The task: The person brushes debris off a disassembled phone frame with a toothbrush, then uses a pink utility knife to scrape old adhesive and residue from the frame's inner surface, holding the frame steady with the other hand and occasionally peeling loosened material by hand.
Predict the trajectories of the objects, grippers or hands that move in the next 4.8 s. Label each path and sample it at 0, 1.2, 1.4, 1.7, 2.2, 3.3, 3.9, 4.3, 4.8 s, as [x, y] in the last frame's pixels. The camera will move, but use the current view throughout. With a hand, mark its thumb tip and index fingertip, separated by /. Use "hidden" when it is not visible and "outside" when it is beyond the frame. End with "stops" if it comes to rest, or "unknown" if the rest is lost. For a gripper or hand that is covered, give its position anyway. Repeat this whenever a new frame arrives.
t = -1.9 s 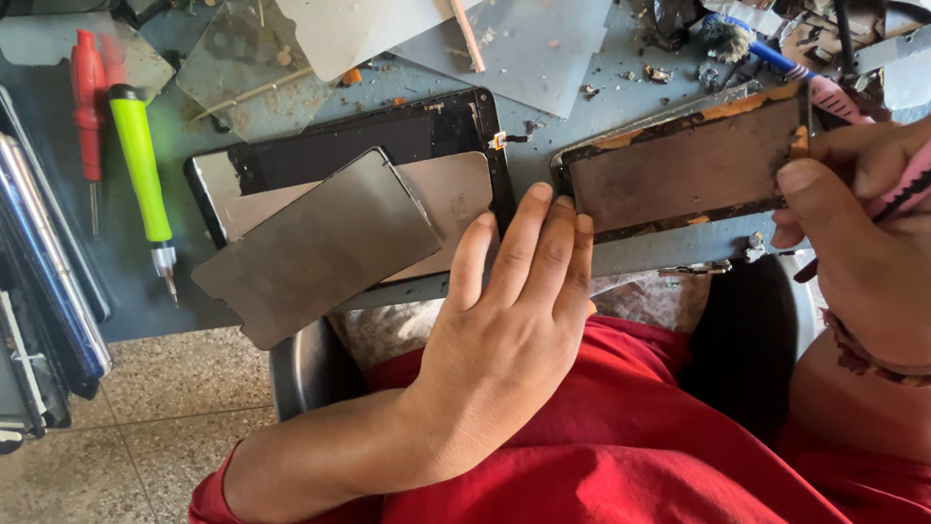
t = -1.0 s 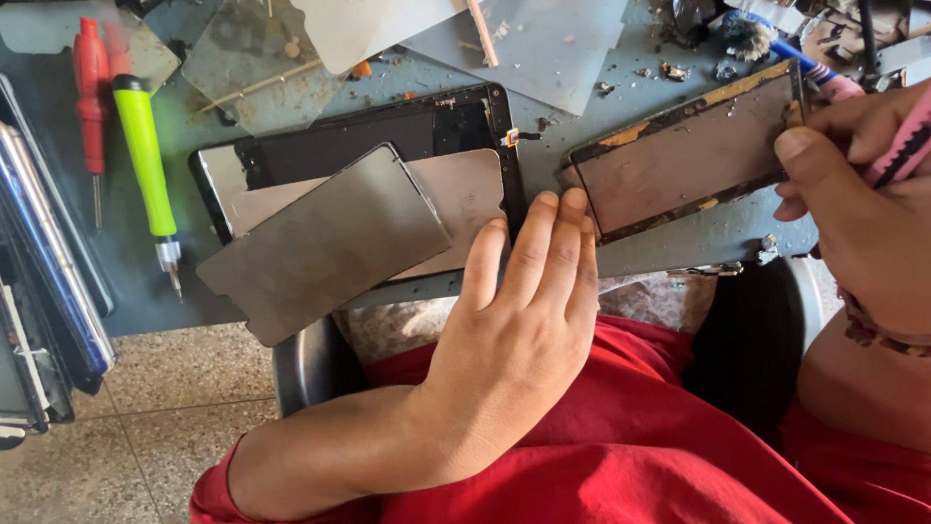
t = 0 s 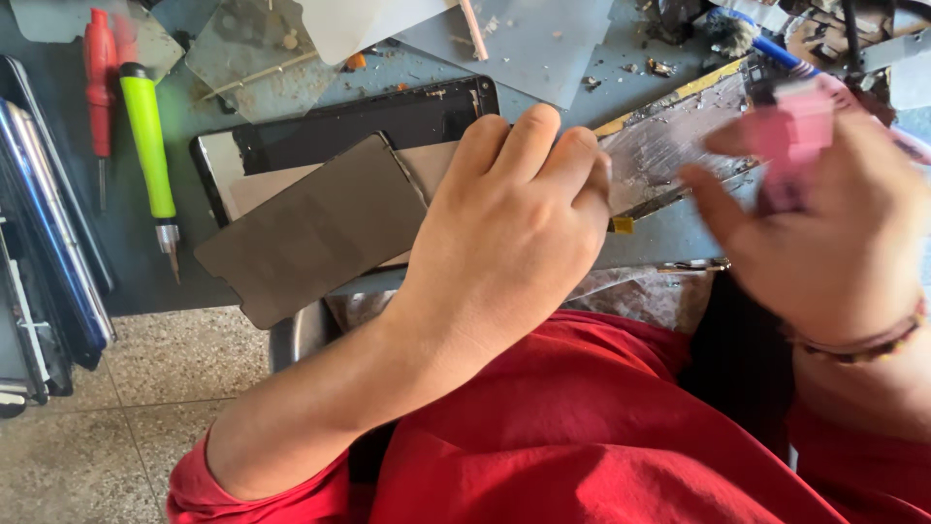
disassembled phone frame: [672, 143] [671, 137] [667, 137] [664, 136] [663, 139] [656, 143] [659, 153] stops
pink utility knife: [790, 146] [639, 127] [639, 127] [642, 127] [636, 121] [630, 114] [636, 152] [635, 144] [634, 142]
left hand: [587, 189]/[570, 189] [578, 217]/[559, 210] [575, 210]/[554, 216] [570, 209]/[545, 213] [576, 210]/[555, 198] [568, 226]/[555, 213] [566, 227]/[555, 217] [553, 226]/[551, 218] [544, 239]/[540, 219]
right hand: [694, 177]/[739, 138] [600, 182]/[628, 89] [601, 186]/[630, 90] [603, 184]/[638, 98] [595, 180]/[631, 91] [594, 172]/[632, 89] [589, 190]/[626, 94] [590, 195]/[622, 99] [591, 184]/[628, 96]

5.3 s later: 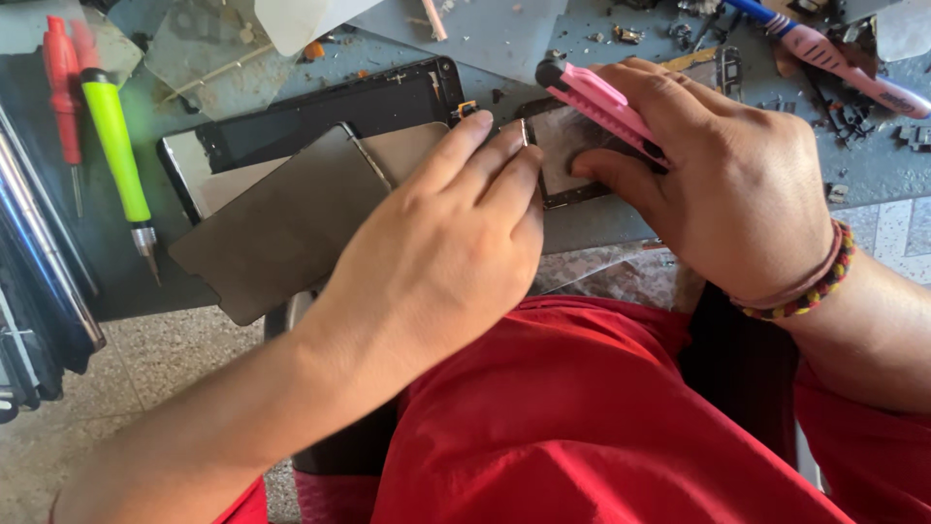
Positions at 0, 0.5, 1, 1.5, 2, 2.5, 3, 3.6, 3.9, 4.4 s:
disassembled phone frame: [630, 128] [639, 127] [636, 125] [633, 124] [642, 127] [644, 126] [649, 107] stops
pink utility knife: [612, 116] [619, 124] [612, 118] [614, 117] [666, 132] [833, 243] [739, 266] [718, 270] [738, 278] [665, 255]
left hand: [515, 228]/[514, 188] [539, 194]/[530, 174] [517, 182]/[494, 198] [508, 201]/[499, 186] [558, 245]/[528, 162] [562, 241]/[535, 170] [572, 240]/[545, 170] [576, 240]/[547, 172] [583, 273]/[547, 175] [549, 238]/[550, 175]
right hand: [575, 167]/[605, 68] [584, 172]/[605, 71] [580, 168]/[600, 70] [582, 167]/[598, 68] [626, 185]/[664, 90] [773, 229]/[782, 177] [651, 213]/[691, 194] [644, 225]/[696, 210] [672, 219]/[703, 191] [596, 192]/[620, 178]

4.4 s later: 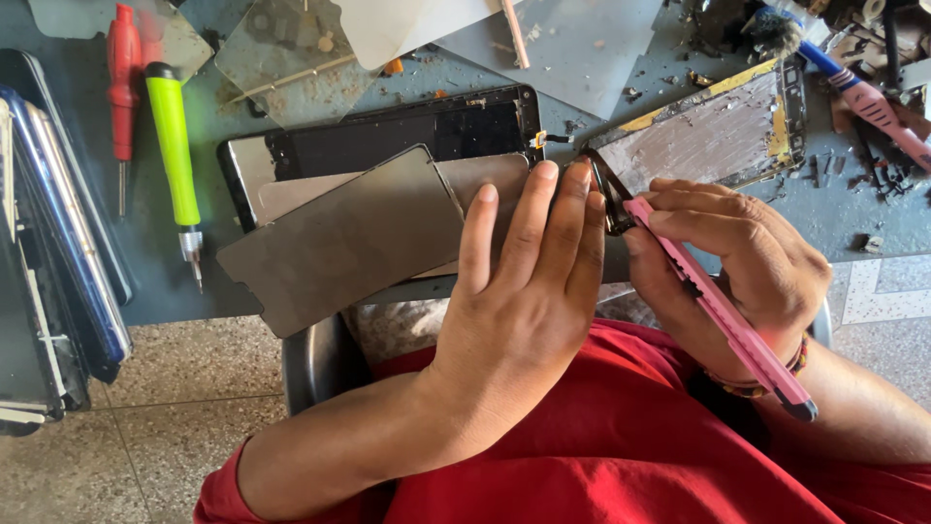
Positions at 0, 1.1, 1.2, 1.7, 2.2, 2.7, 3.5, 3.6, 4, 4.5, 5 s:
pink utility knife: [704, 291] [677, 290] [676, 291] [675, 293] [675, 295] [675, 297] [677, 303] [676, 304] [681, 312] [687, 323] [692, 334]
left hand: [582, 264]/[588, 202] [597, 260]/[577, 222] [597, 259]/[576, 224] [584, 261]/[573, 221] [582, 256]/[572, 220] [581, 256]/[571, 225] [575, 256]/[575, 209] stops
right hand: [636, 223]/[666, 213] [620, 228]/[651, 228] [620, 229]/[648, 228] [619, 228]/[649, 232] [623, 233]/[651, 233] [622, 229]/[650, 236] [625, 243]/[649, 244] [625, 243]/[649, 245] [625, 248]/[655, 253] [628, 261]/[659, 265] [635, 271]/[660, 274]

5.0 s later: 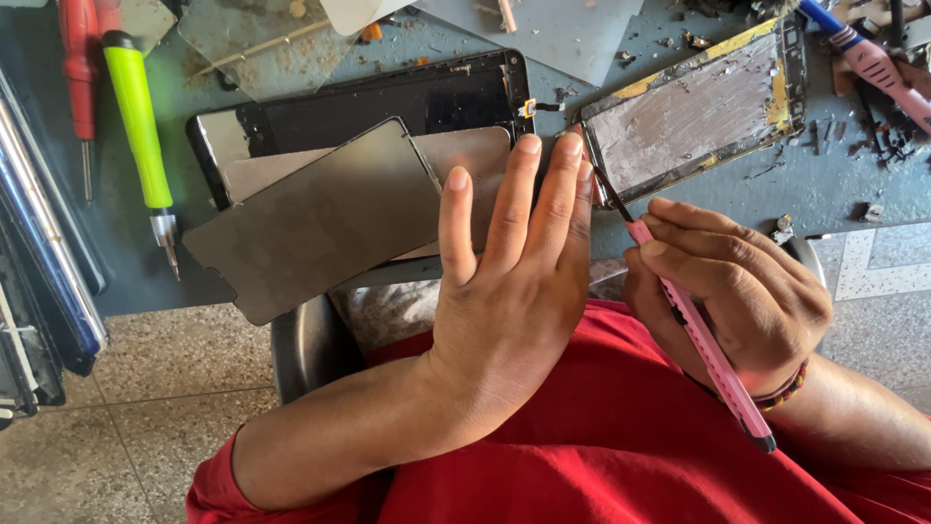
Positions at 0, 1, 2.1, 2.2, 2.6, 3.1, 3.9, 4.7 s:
pink utility knife: [688, 311] [699, 351] [687, 266] [687, 268] [685, 268] [689, 282] [700, 310] [751, 306]
right hand: [630, 249]/[655, 251] [638, 272]/[663, 279] [620, 205]/[654, 200] [620, 206]/[652, 203] [626, 205]/[653, 204] [627, 219]/[654, 220] [634, 244]/[660, 245] [668, 241]/[697, 242]

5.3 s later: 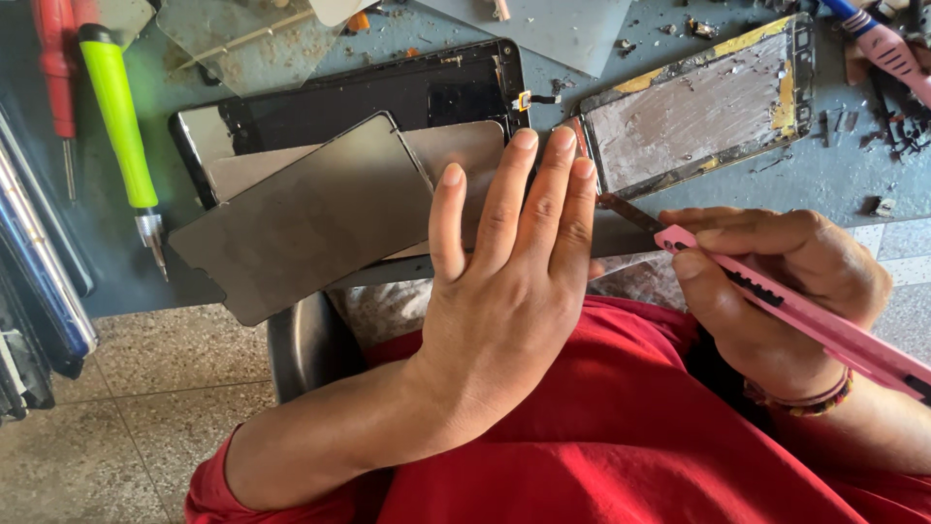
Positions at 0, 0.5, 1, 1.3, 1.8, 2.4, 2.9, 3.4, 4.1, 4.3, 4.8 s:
pink utility knife: [786, 303] [800, 267] [777, 246] [776, 246] [773, 246] [768, 244] [769, 243] [788, 242] [704, 262] [693, 260] [673, 269]
left hand: [586, 239]/[572, 166] [581, 194]/[578, 154] [583, 194]/[570, 140] [572, 183]/[557, 149] [548, 194]/[538, 178] [579, 208]/[578, 162] [571, 207]/[609, 142] [579, 215]/[548, 176] [579, 223]/[556, 166] [574, 226]/[554, 172] [563, 225]/[550, 179]
right hand: [685, 252]/[711, 241] [725, 204]/[743, 182] [688, 188]/[709, 163] [686, 183]/[707, 161] [680, 186]/[700, 159] [675, 190]/[701, 161] [677, 186]/[705, 158] [704, 217]/[729, 156] [640, 195]/[650, 167] [630, 204]/[645, 171] [626, 208]/[632, 177]

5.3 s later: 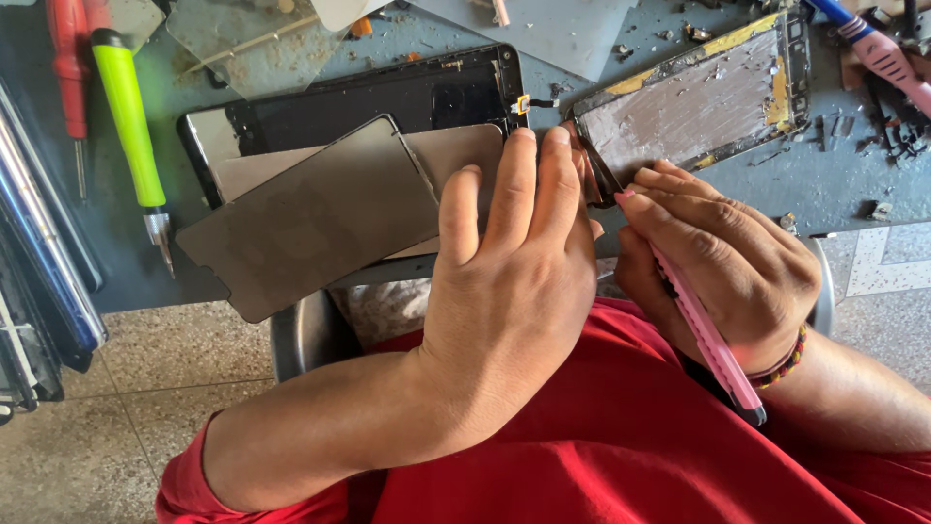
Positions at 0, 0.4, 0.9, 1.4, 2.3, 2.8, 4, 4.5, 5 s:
disassembled phone frame: [689, 106] [689, 106] [690, 107] [688, 106] [688, 105] [686, 114] [691, 139] [694, 144] [696, 147]
pink utility knife: [675, 285] [681, 301] [691, 335] [737, 316] [727, 313] [740, 290] [658, 209] [663, 199] [662, 185]
left hand: [567, 224]/[553, 181] [568, 222]/[552, 189] [564, 210]/[556, 158] [588, 200]/[561, 150] [589, 200]/[561, 158] [564, 230]/[546, 221] [569, 238]/[561, 223] [576, 256]/[578, 215] [571, 253]/[574, 214]
right hand: [627, 222]/[635, 195] [630, 230]/[634, 209] [634, 261]/[642, 243] [670, 241]/[676, 228] [662, 247]/[670, 227] [657, 256]/[674, 229] [619, 215]/[623, 193] [609, 218]/[616, 182] [608, 210]/[630, 184]

